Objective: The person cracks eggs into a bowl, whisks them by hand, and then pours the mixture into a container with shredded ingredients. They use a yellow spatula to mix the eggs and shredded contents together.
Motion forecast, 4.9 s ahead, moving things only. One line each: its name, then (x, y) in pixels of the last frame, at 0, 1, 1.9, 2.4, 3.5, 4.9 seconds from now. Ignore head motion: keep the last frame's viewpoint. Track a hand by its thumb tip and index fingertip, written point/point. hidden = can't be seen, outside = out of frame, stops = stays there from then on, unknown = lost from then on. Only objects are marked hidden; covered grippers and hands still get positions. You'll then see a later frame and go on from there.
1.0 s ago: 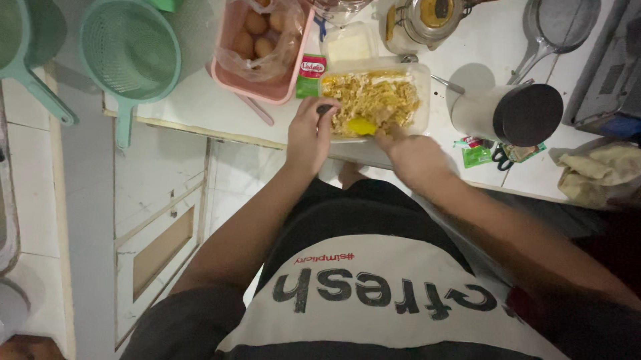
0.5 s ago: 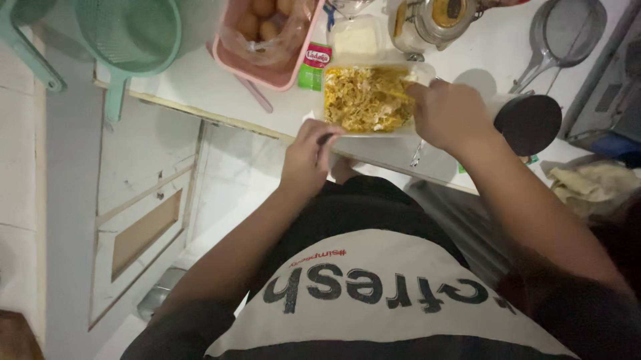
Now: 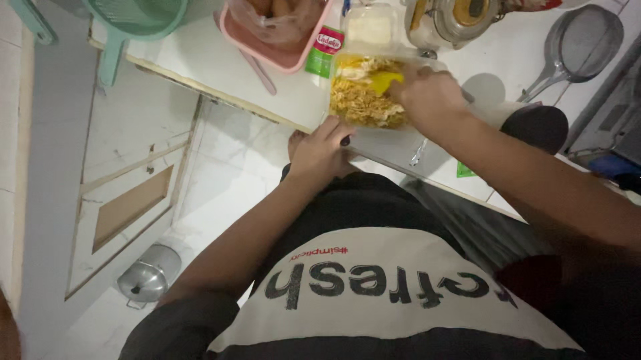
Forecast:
yellow spatula: (389, 81) (399, 90) (407, 108) (415, 105) (370, 64) (451, 120)
black-handled utensil: (346, 140) (365, 76) (363, 104) (349, 100) (360, 128) (373, 115)
clear plastic container of noodles: (379, 93) (411, 102) (414, 98) (411, 97) (390, 95) (416, 112)
left hand: (348, 159)/(349, 137) (369, 77)/(375, 70) (371, 106)/(375, 99) (354, 103)/(358, 98) (360, 148)/(368, 129) (380, 116)/(383, 113)
right hand: (411, 107)/(398, 92) (422, 122)/(414, 97) (428, 140)/(419, 112) (429, 135)/(417, 113) (396, 86)/(388, 76) (468, 143)/(463, 126)

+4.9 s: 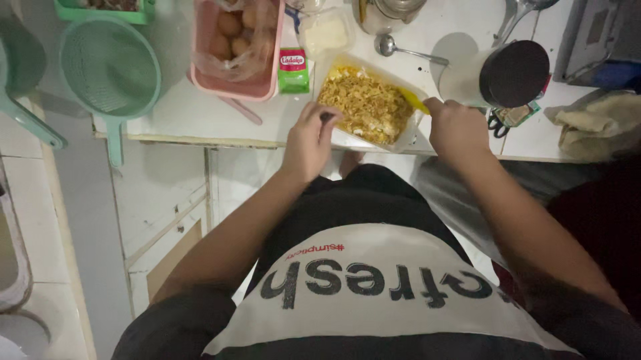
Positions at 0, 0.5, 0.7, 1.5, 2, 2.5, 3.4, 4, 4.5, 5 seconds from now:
yellow spatula: (415, 101) (415, 101) (416, 83) (376, 104) (423, 86) (407, 98) (420, 117) (403, 124) (396, 121) (409, 109)
black-handled utensil: (327, 117) (326, 89) (334, 88) (331, 71) (352, 75) (351, 84) (336, 75) (340, 85) (351, 76) (394, 78)
clear plastic container of noodles: (368, 103) (378, 100) (382, 89) (389, 77) (395, 74) (395, 82) stops
left hand: (334, 116)/(336, 112) (331, 86)/(333, 85) (339, 87)/(340, 83) (338, 74)/(339, 68) (360, 82)/(364, 77) (354, 89)/(356, 82) (343, 82)/(346, 76) (346, 88)/(349, 83) (358, 79)/(362, 73) (399, 81)/(406, 74)
right hand: (438, 118)/(429, 103) (429, 115)/(424, 110) (435, 95)/(429, 85) (408, 129)/(390, 113) (443, 110)/(436, 93) (417, 106)/(414, 98) (440, 124)/(437, 119) (417, 125)/(413, 126) (410, 128)/(405, 130) (421, 116)/(422, 114)

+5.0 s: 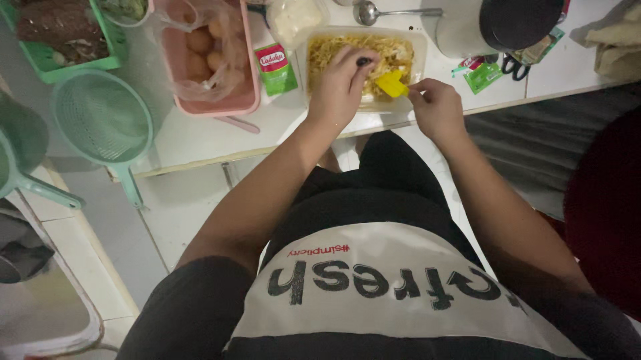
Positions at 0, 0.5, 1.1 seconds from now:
yellow spatula: (397, 86) (414, 65) (365, 94)
black-handled utensil: (364, 63) (293, 73) (296, 66)
left hand: (369, 65)/(376, 55) (304, 74)/(307, 66) (304, 65)/(307, 58)
right hand: (411, 91)/(412, 88) (426, 70)/(430, 70) (387, 114)/(373, 101)

